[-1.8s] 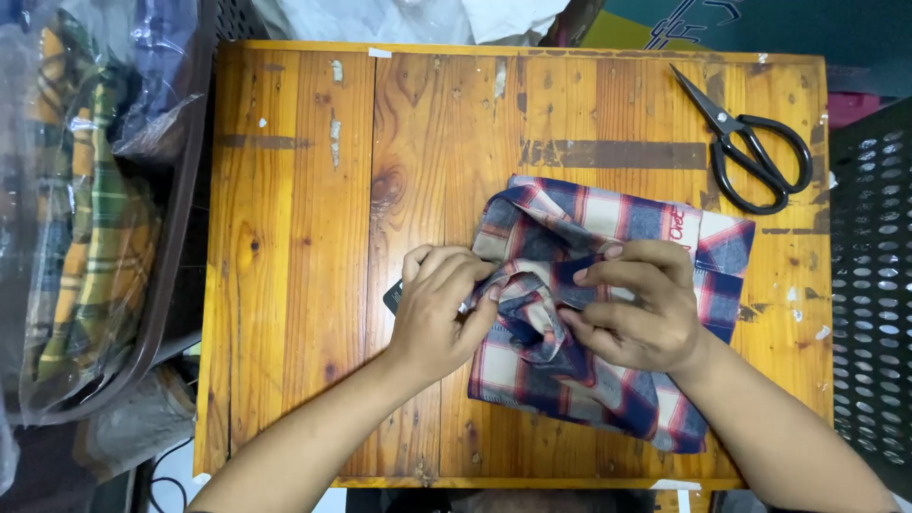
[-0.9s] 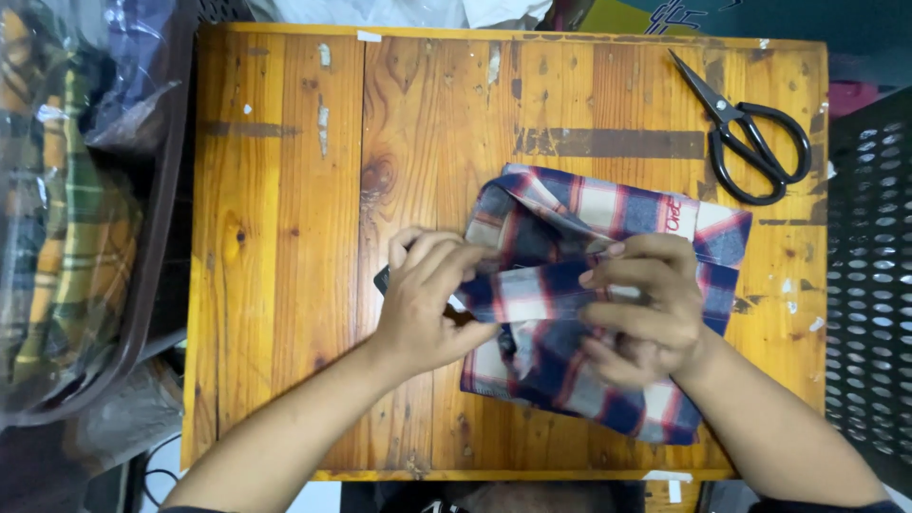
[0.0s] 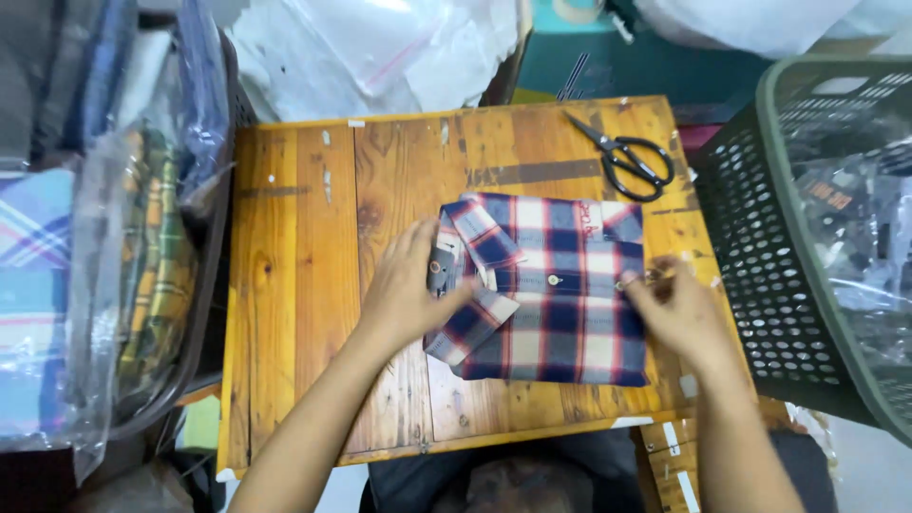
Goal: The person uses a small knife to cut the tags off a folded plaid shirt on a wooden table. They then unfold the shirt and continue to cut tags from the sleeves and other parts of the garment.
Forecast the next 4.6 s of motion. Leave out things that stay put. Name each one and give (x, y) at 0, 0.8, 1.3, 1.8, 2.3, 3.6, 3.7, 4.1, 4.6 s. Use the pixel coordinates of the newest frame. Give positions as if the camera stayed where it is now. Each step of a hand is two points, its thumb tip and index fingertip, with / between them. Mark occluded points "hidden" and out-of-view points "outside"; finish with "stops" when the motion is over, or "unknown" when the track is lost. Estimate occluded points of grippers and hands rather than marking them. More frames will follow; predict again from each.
navy, red and cream plaid shirt: (542, 289) (549, 252) (495, 283) (494, 285) (539, 289) (489, 322) (491, 321) stops
left hand: (475, 293)/(437, 220) (416, 233)/(402, 226) (407, 346)/(396, 309) (418, 347)/(392, 292) (375, 363)/(341, 317) (440, 347)/(408, 296) (444, 340)/(414, 293) (554, 342)/(536, 310) (566, 317)/(553, 291)
right hand: (622, 279)/(654, 270) (655, 268)/(660, 257) (460, 322)/(484, 288) (402, 300)/(429, 280) (756, 209)/(732, 185) (549, 322)/(543, 300) (553, 317)/(549, 306) (555, 310)/(545, 301) (567, 300)/(563, 299)

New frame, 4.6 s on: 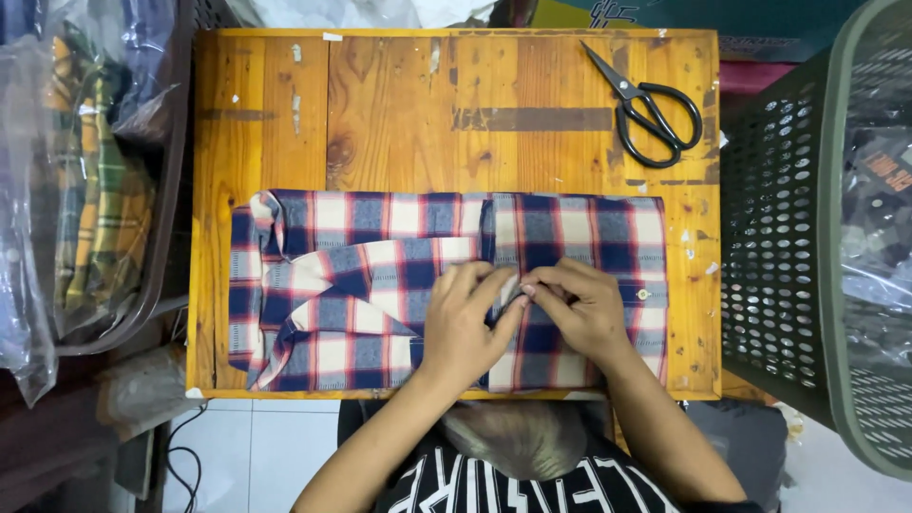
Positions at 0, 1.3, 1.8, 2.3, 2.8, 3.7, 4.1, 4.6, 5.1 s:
navy, red and cream plaid shirt: (449, 292) (436, 290) (427, 292) (434, 290) stops
left hand: (523, 302)/(514, 272) (510, 291)/(500, 268) (482, 281)/(464, 254) (477, 246)/(468, 231) (470, 243)/(452, 220) (458, 258)/(470, 239) (471, 269)/(474, 240) (463, 260)/(470, 239) (458, 256)/(465, 234)
right hand: (530, 283)/(524, 282) (521, 259)/(513, 250) (481, 214)/(478, 219) (474, 216)/(467, 219) (469, 220)/(460, 227) (476, 240)/(480, 254) (488, 230)/(484, 238) (499, 225)/(498, 224) (472, 270)/(464, 260)

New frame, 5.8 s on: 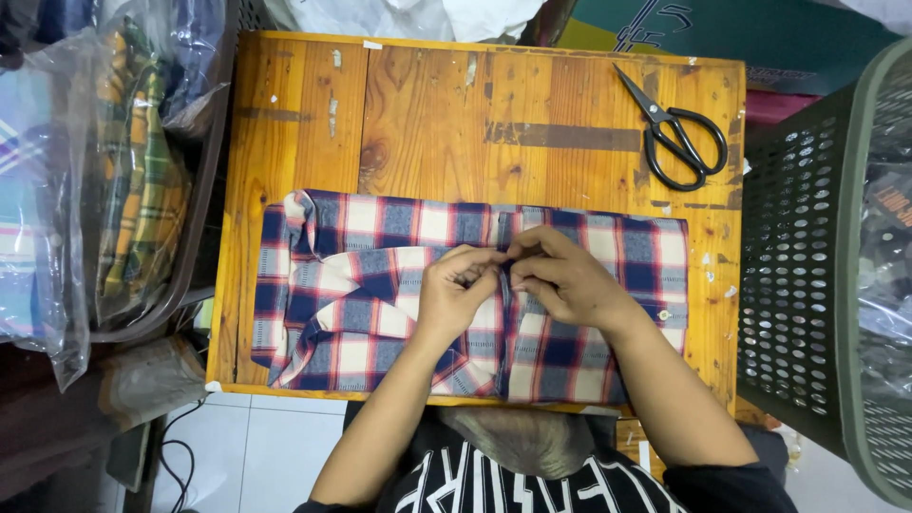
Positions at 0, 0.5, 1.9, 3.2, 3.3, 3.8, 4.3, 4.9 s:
small black thread snips: hidden hidden hidden hidden hidden outside outside (538, 255)
left hand: (495, 269)/(506, 258) (495, 267)/(505, 257) (476, 291)/(477, 297) (488, 277)/(492, 285) (489, 278)/(493, 284) (492, 274)/(491, 279) (486, 275)/(489, 279) (484, 280)/(485, 286)
right hand: (515, 282)/(513, 277) (521, 295)/(524, 301) (540, 243)/(544, 241) (712, 88)/(711, 73) (727, 61)/(732, 29) outside outside (530, 286)/(531, 237)

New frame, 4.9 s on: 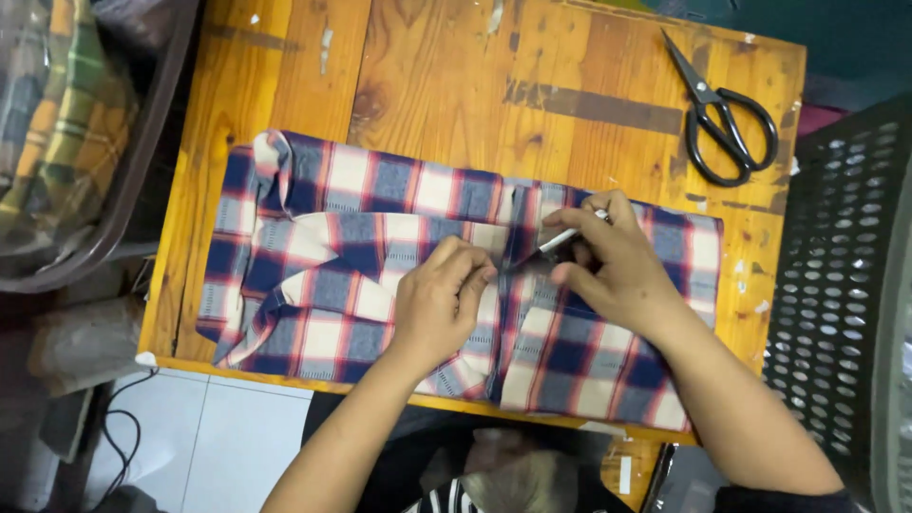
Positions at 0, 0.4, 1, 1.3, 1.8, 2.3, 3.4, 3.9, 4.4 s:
navy, red and cream plaid shirt: (463, 285) (478, 285) (493, 287) stops
small black thread snips: (556, 242) (559, 265) (570, 254) (555, 263) (552, 266) (543, 269) (544, 258) (544, 299) (557, 290)
left hand: (489, 266)/(488, 273) (493, 265)/(489, 275) (511, 276)/(501, 278) (496, 265)/(498, 268) (505, 277)/(503, 279) (504, 278)/(505, 281) (504, 288)/(502, 290) (504, 288)/(510, 291) (513, 293)/(515, 272)
right hand: (545, 278)/(548, 221) (578, 255)/(569, 247) (588, 253)/(573, 236) (565, 277)/(545, 251) (559, 276)/(542, 254) (553, 286)/(537, 259) (557, 268)/(544, 245) (536, 286)/(523, 277) (540, 291)/(534, 279)

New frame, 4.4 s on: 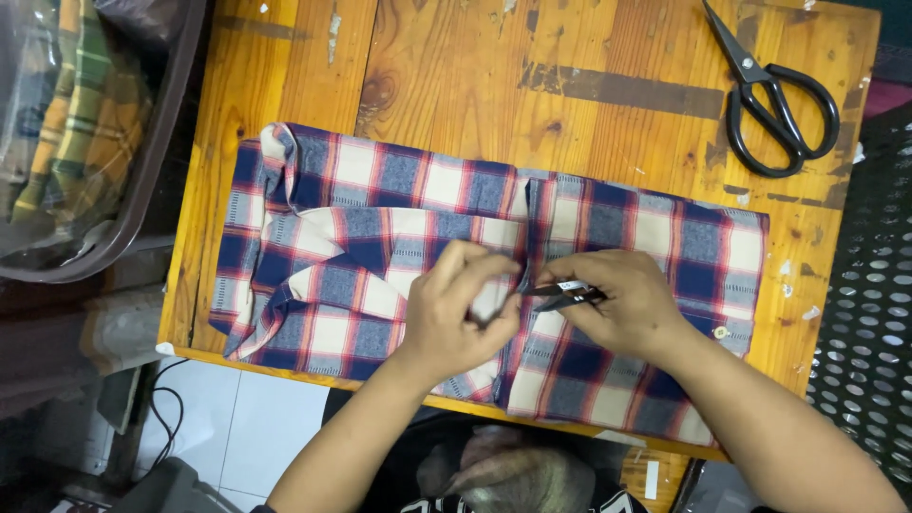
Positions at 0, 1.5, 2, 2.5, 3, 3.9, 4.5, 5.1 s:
small black thread snips: (566, 292) (546, 276) (539, 279) (540, 278) (538, 277) (539, 278) (603, 242) (589, 250)
left hand: (515, 295)/(517, 273) (506, 270)/(508, 272) (509, 270)/(511, 272) (508, 270)/(511, 272) (508, 268)/(511, 274) (506, 264)/(511, 270) (489, 253)/(491, 262) (513, 272)/(513, 278)
right hand: (547, 292)/(541, 279) (562, 276)/(552, 265) (556, 280)/(547, 267) (557, 283)/(542, 269) (558, 280)/(541, 270) (557, 279)/(543, 271) (602, 246)/(589, 229) (581, 256)/(576, 237)

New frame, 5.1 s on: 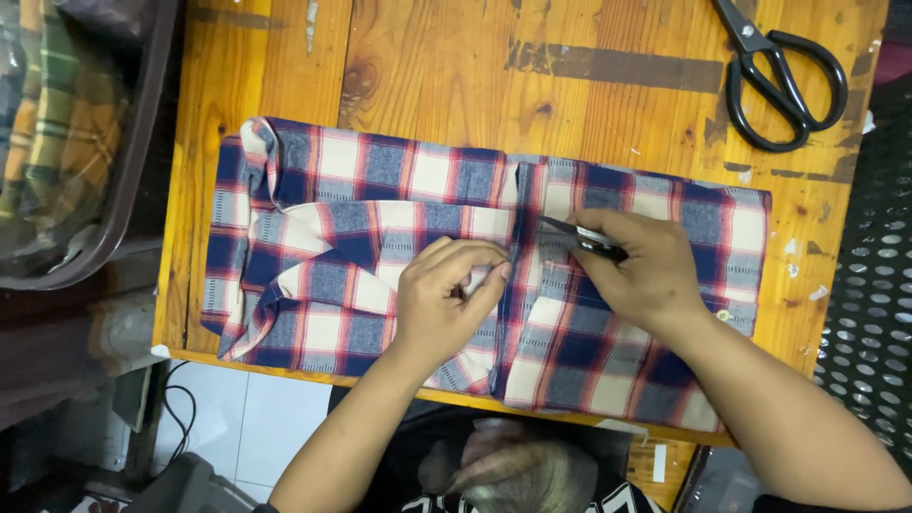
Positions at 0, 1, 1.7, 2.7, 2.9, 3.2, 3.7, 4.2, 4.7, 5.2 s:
small black thread snips: (584, 238) (603, 249) (545, 236) (591, 239) (578, 260) (573, 266) (604, 260) (583, 264) stops
left hand: (504, 264)/(504, 270) (535, 242)/(534, 236) (498, 221)/(504, 224) (300, 394)/(271, 419) (298, 433)/(256, 466) (464, 359)/(452, 362) (556, 293)/(553, 282) (555, 280)/(558, 282) stops
right hand: (576, 245)/(570, 224) (556, 267)/(566, 227) (561, 239)/(549, 224) (564, 255)/(571, 227) (572, 268)/(561, 246) (563, 272)/(555, 255) (578, 267)/(573, 251) (607, 213)/(642, 275) (602, 210)/(642, 273) (600, 210)/(633, 272)

